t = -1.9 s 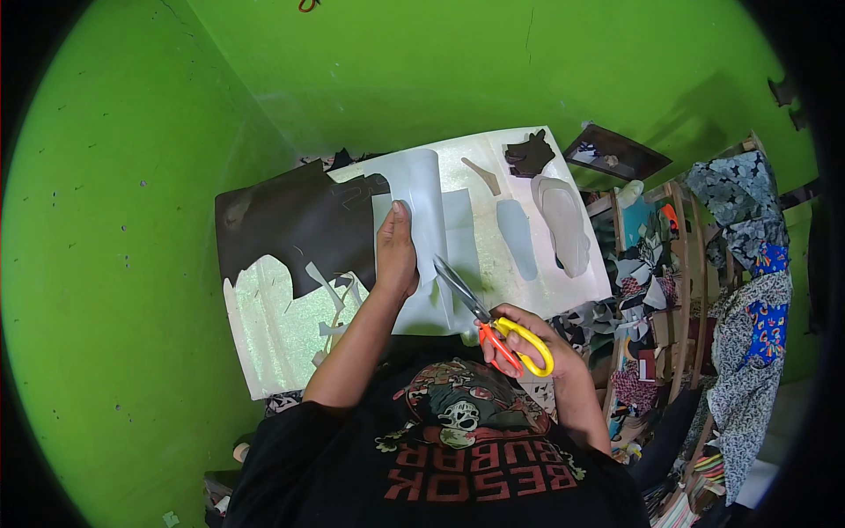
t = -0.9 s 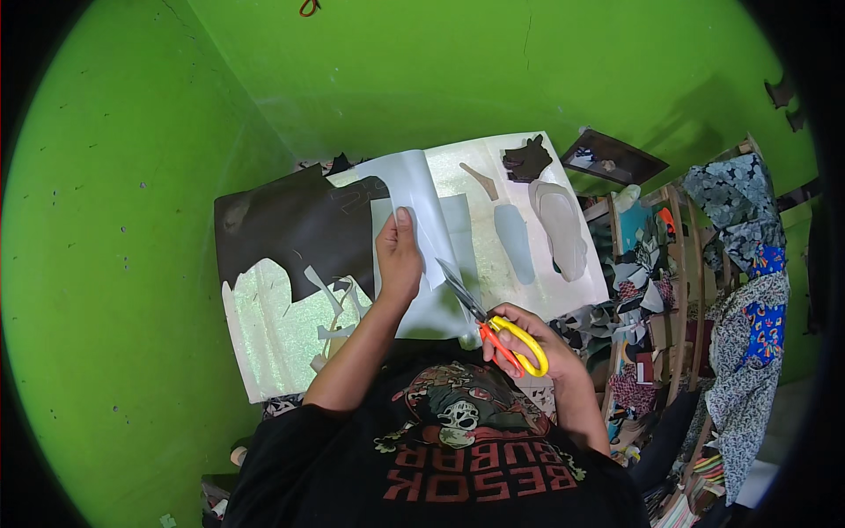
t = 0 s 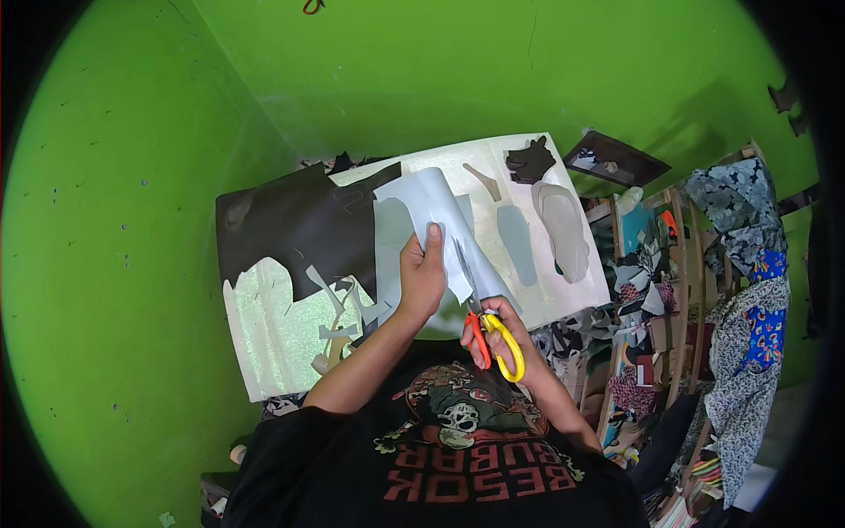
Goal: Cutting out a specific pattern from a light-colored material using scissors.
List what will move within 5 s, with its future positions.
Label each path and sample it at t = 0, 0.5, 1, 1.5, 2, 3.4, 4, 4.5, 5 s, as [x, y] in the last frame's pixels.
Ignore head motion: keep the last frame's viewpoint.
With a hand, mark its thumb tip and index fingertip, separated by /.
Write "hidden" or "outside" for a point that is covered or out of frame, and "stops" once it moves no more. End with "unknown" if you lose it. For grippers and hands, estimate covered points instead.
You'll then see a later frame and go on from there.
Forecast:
light blue-white sheet with traced pattern: [449, 238] [457, 234] [459, 231] [461, 224] [455, 228] [458, 231] [467, 228] [492, 223] [480, 224]
left hand: [434, 225]/[452, 230] [438, 221]/[457, 226] [442, 221]/[459, 226] [451, 226]/[452, 211] [472, 266]/[451, 221] [468, 259]/[459, 222] [419, 220]/[455, 217] [445, 234]/[465, 220] [449, 243]/[457, 222]
right hand: [492, 332]/[479, 311] [496, 338]/[468, 309] [491, 338]/[468, 314] [480, 341]/[479, 310] [486, 335]/[482, 301] [493, 329]/[485, 308] [467, 356]/[468, 322] [472, 343]/[469, 311] [470, 340]/[469, 306]

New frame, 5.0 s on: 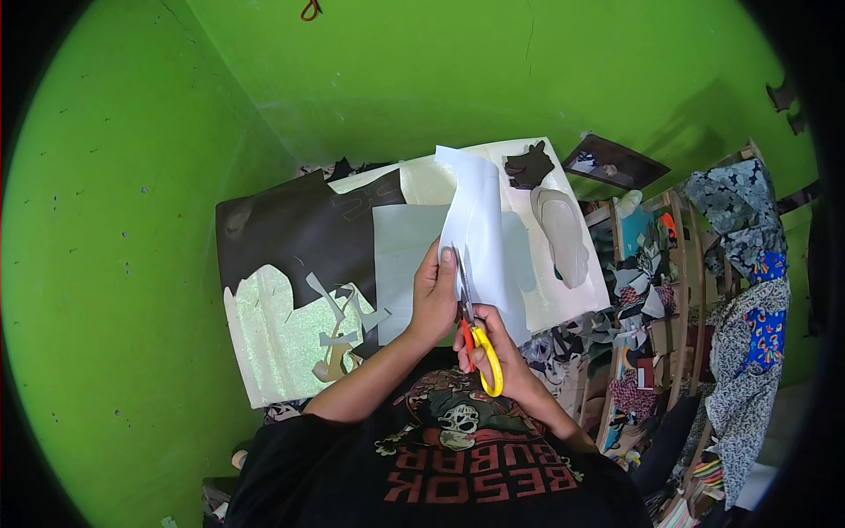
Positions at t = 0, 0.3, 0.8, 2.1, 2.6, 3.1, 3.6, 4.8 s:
light blue-white sheet with traced pattern: [478, 232] [473, 235] [479, 234] [466, 241] [455, 243] [453, 228] [462, 236] [472, 240]
left hand: [447, 252]/[455, 231] [447, 252]/[452, 228] [458, 261]/[455, 236] [470, 270]/[456, 232] [404, 226]/[431, 216] [410, 221]/[446, 217] [419, 223]/[454, 222] [425, 224]/[460, 221]
right hand: [468, 348]/[468, 314] [475, 345]/[469, 312] [472, 343]/[472, 308] [468, 342]/[476, 309] [472, 362]/[486, 312] [490, 364]/[485, 322] [485, 352]/[476, 326] [478, 359]/[468, 324]

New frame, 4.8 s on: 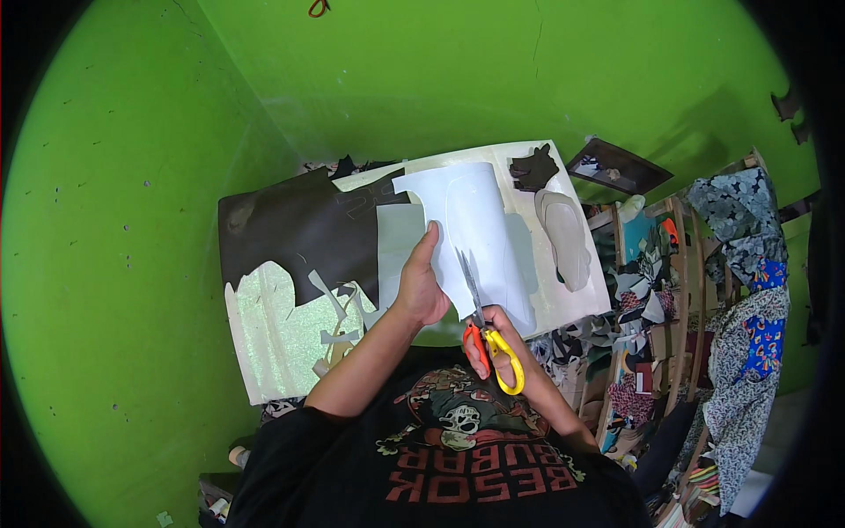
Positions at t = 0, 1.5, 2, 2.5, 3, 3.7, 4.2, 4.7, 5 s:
light blue-white sheet with traced pattern: [478, 242] [482, 243] [490, 246] [491, 245] [482, 241] [494, 249] [500, 248] stops
left hand: [432, 224]/[466, 223] [440, 225]/[472, 225] [446, 228]/[477, 228] [446, 224]/[480, 227] [444, 224]/[474, 227] [454, 237]/[480, 240] [456, 242]/[490, 246] stops
right hand: [482, 360]/[472, 325] [477, 359]/[479, 324] [474, 356]/[479, 324] [472, 360]/[481, 324] [473, 357]/[481, 323] [485, 347]/[483, 321] [500, 356]/[482, 317] [483, 352]/[485, 319] [482, 354]/[486, 320]

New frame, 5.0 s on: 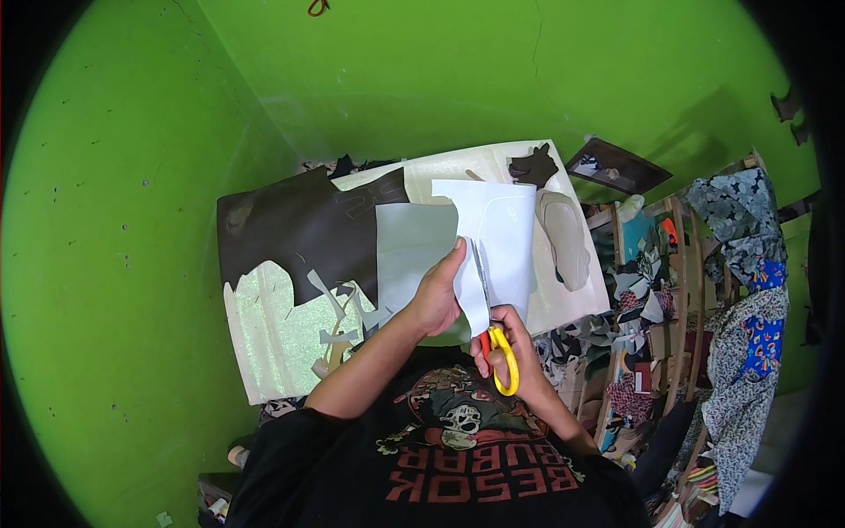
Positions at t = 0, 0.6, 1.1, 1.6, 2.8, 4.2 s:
light blue-white sheet with traced pattern: [502, 246] [505, 250] [505, 254] [511, 255] [510, 261] [487, 259]
left hand: [457, 239]/[490, 246] [460, 249]/[497, 253] [460, 256]/[498, 262] [458, 254]/[498, 261] [458, 260]/[505, 265] [441, 240]/[477, 238]
right hand: [481, 354]/[485, 319] [471, 357]/[486, 318] [467, 362]/[490, 315] [468, 362]/[492, 317] [462, 365]/[492, 314] [475, 382]/[496, 320]

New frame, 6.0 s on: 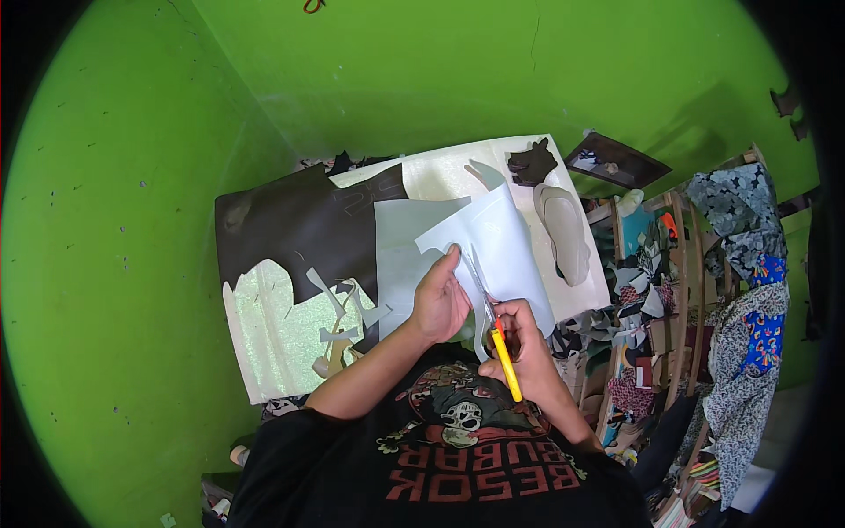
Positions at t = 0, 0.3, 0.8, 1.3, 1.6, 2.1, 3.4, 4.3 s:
left hand: [449, 246]/[484, 239] [452, 249]/[487, 244] [462, 254]/[492, 246] [474, 271]/[497, 271] [474, 273]/[494, 273] [474, 275]/[495, 275] [456, 244]/[486, 231] [454, 241]/[492, 248]
right hand: [470, 371]/[498, 315] [468, 370]/[499, 313] [505, 356]/[498, 318] [515, 353]/[496, 315] [491, 346]/[499, 314] [484, 352]/[499, 317] [499, 358]/[490, 315] [471, 360]/[492, 317]

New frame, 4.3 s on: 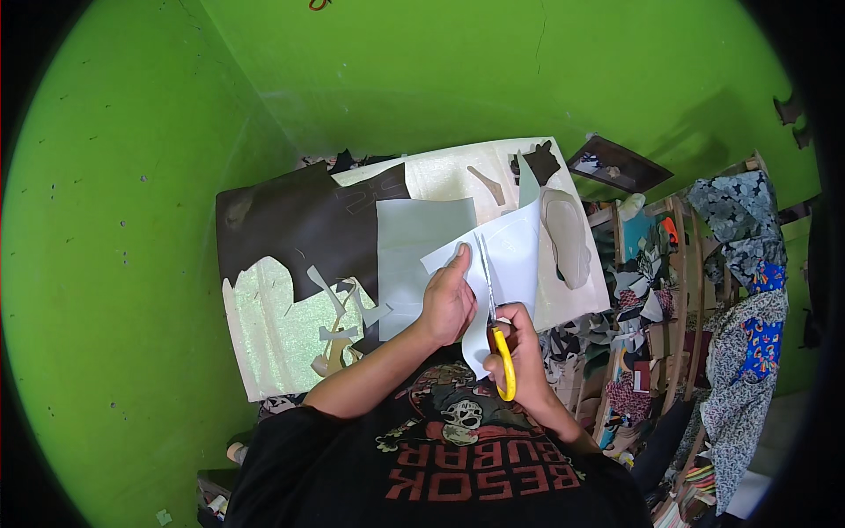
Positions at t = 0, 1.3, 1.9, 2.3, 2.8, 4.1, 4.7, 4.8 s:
scissors with yellow and orange handles: [495, 319] [495, 325] [506, 323] [498, 324] [503, 323] [507, 309] stops
light blue-white sheet with traced pattern: [510, 264] [517, 269] [520, 270] [517, 273] [520, 273] [518, 271] [521, 272] [532, 278]
left hand: [456, 242]/[494, 250] [467, 255]/[501, 254] [473, 261]/[506, 263] [464, 257]/[500, 255] [474, 277]/[499, 279] [486, 304]/[498, 302] [483, 317]/[499, 315] [485, 324]/[506, 312]
right hand: [471, 362]/[492, 319] [465, 367]/[500, 320] [492, 357]/[497, 328] [474, 364]/[496, 324] [490, 356]/[497, 325] [511, 329]/[493, 325] [521, 319]/[492, 318] [522, 316]/[489, 315]

